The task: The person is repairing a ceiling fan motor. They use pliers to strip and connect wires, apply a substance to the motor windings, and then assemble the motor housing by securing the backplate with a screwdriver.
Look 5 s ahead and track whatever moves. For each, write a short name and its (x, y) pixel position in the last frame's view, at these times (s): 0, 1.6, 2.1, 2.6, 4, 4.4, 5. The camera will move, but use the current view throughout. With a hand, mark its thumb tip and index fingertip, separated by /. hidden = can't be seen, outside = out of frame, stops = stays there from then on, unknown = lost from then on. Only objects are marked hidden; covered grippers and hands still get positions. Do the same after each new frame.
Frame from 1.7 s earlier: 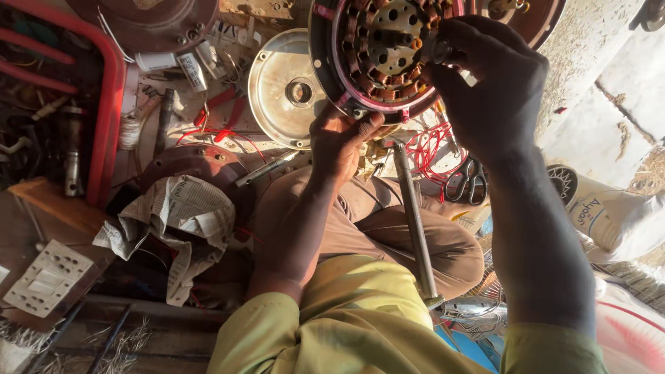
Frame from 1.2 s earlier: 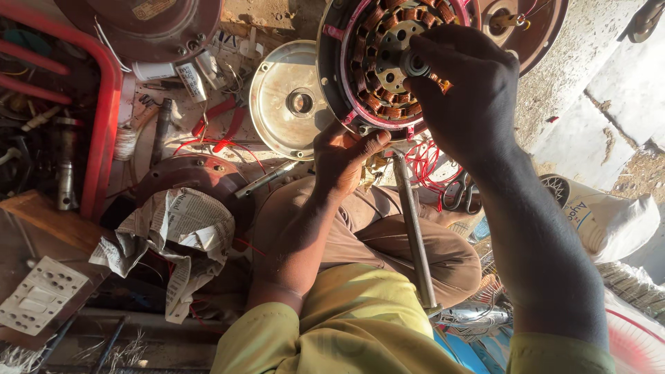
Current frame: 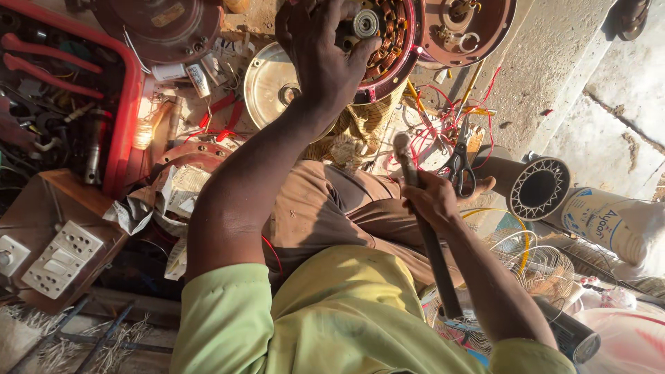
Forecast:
fan motor with copper windings and pink ring: (359, 33) (356, 28) (362, 40) (341, 33) stops
small steel ball bearing: (366, 23) (364, 26) (363, 35) (345, 27) stops
hammer with metal handle: (426, 223) (413, 106) (419, 138) (416, 232) (404, 206) (405, 212) (401, 220)
left hand: (379, 40)/outside (367, 43)/outside (367, 49)/outside (191, 136)/(189, 135) (60, 161)/(59, 169) unknown
right hand: (406, 188)/(408, 185) (404, 53)/(416, 6) (432, 84)/(427, 52) (418, 201)/(419, 189) (398, 198)/(401, 187) (400, 204)/(402, 189) (394, 203)/(396, 191)

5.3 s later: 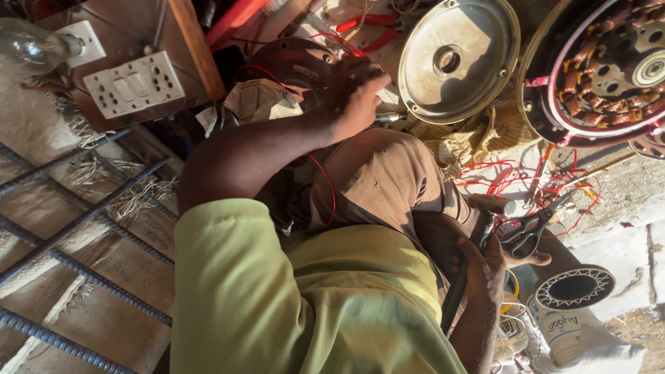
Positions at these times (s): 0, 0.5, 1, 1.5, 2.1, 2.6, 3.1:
hammer with metal handle: (468, 265) (468, 253) (467, 249) (459, 248) (453, 254) (456, 253) (460, 290)
wooden switchboard with bulb: (130, 68) (130, 68) (125, 55) (63, 70) outside outside outside
left hand: (371, 102)/(378, 87) (333, 107)/(347, 67) (156, 90)/(179, 95) (13, 113)/(65, 83) outside (141, 14)/(134, 11) (198, 35)/(179, 31)
right hand: (462, 240)/(471, 232) (461, 238)/(470, 230) (456, 236)/(465, 226) (450, 235)/(459, 225) (447, 237)/(457, 227) (451, 234)/(461, 225) (463, 251)/(476, 241)

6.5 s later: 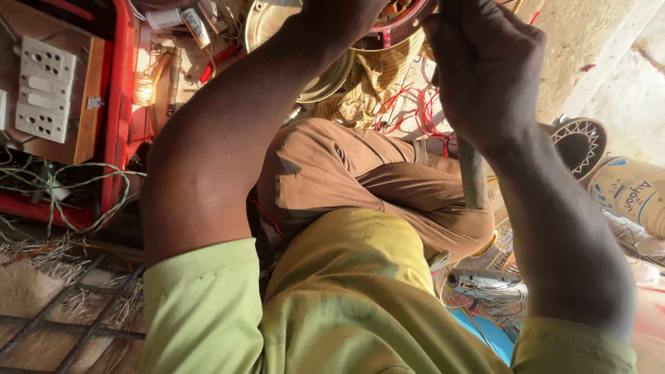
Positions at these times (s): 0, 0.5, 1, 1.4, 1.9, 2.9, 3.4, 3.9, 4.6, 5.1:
hammer with metal handle: (462, 104) (454, 88) (460, 89) (464, 180) (417, 191) (413, 166) (436, 170) (441, 166) (438, 151) (434, 147)
short steel pipe: hidden hidden hidden outside (287, 100) (324, 124) (323, 129) (227, 69) outside outside
right hand: (459, 22)/(449, 22) (437, 24)/outside (431, 16)/outside (448, 140)/(478, 91) (412, 145)/(408, 133) (397, 132)/(389, 136) (479, 197)/(466, 174) (484, 195)/(476, 179) (481, 171)/(475, 161) unknown

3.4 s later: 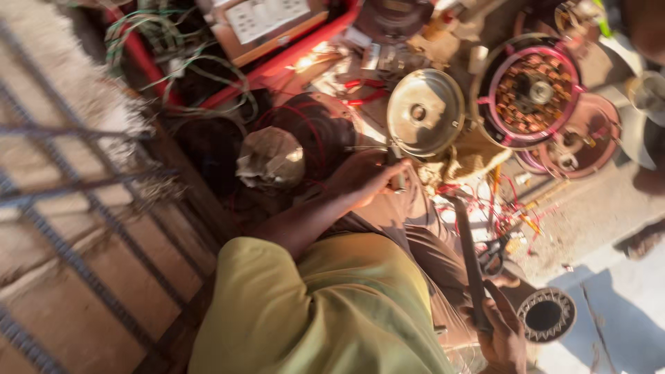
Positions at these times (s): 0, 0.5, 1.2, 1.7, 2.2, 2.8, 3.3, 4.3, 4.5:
hammer with metal handle: (470, 260) (493, 260) (498, 235) (497, 236) (495, 236) (504, 276) (508, 274) (577, 237) (580, 234)
short steel pipe: (396, 168) (369, 75) (392, 4) (411, 5) outside (194, 84) (178, 56) (178, 42) (178, 42)
cream round fan cover plate: (425, 112) (425, 112) (425, 112) (425, 112) (425, 112) (425, 112) (425, 112) (453, 107) (451, 104)
left hand: (409, 165)/(402, 178) (384, 52)/(387, 57) outside outside outside (179, 52)/(174, 51) (152, 31)/(132, 30) (420, 110)/(417, 111) (419, 115)/(415, 117)
right hand: (489, 304)/(486, 282) (490, 308)/(487, 293) (498, 289)/(494, 280) unknown

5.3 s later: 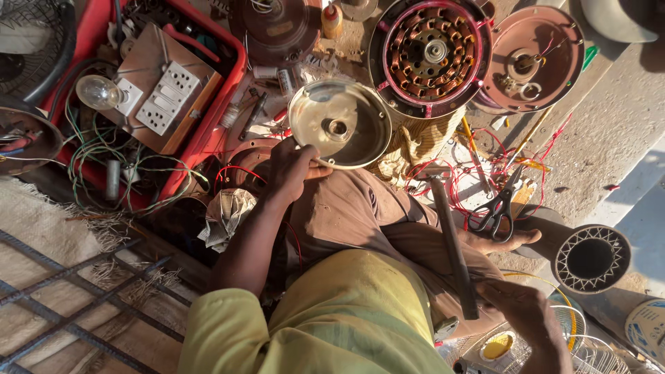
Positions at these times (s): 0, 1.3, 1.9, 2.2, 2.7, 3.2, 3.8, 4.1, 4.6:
fan motor with copper windings and pink ring: (430, 54) (430, 54) (430, 54) (430, 54) (430, 54) (412, 70) (422, 63) stops
cream round fan cover plate: (339, 125) (345, 212) (355, 247) (365, 259) (421, 289) (600, 335) (618, 340) (590, 320) (565, 308)
left hand: (314, 149)/(317, 142) (298, 232)/(295, 173) (294, 219)/(320, 206) (305, 219)/(330, 214) (358, 202)/(364, 216) (365, 68)/(370, 76) (380, 96)/(391, 98) (388, 106)/(395, 103) (389, 105)/(397, 103)
right hand: (486, 289)/(483, 283) (409, 249)/(417, 220) (413, 287)/(418, 274) (418, 310)/(427, 294) (487, 360)/(499, 328) outside outside outside outside

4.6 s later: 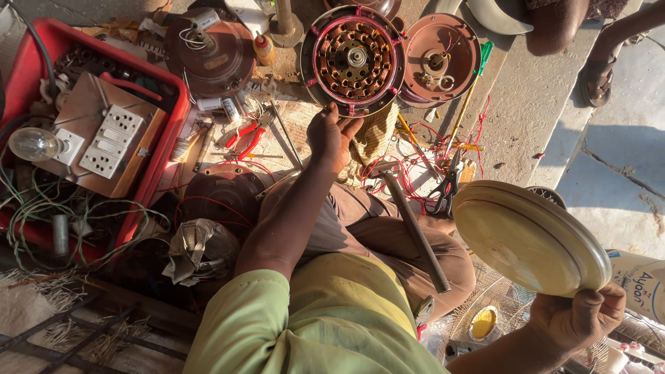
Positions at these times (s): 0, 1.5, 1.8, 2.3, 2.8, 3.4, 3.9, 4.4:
fan motor with copper windings and pink ring: (353, 60) (352, 59) (350, 57) (349, 53) (346, 51) (361, 116) (330, 53) (330, 53)
cream round fan cover plate: (530, 239) (462, 201) (458, 200) (457, 195) (454, 191) (471, 225) (379, 185) (370, 196)
left hand: (330, 103)/(338, 101) (345, 95)/(292, 43) (354, 95)/(291, 48) (345, 88)/(291, 44) (346, 93)/(299, 46) (348, 152)/(314, 137) (322, 175)/(338, 183) (315, 182)/(334, 184)
right hand: (595, 304)/(591, 292) (517, 231)/(502, 207) (513, 230)/(490, 206) (512, 226)/(490, 206) (512, 219)/(489, 199) (501, 194)/(481, 172) (436, 186)/(429, 183) (420, 209)/(418, 201)

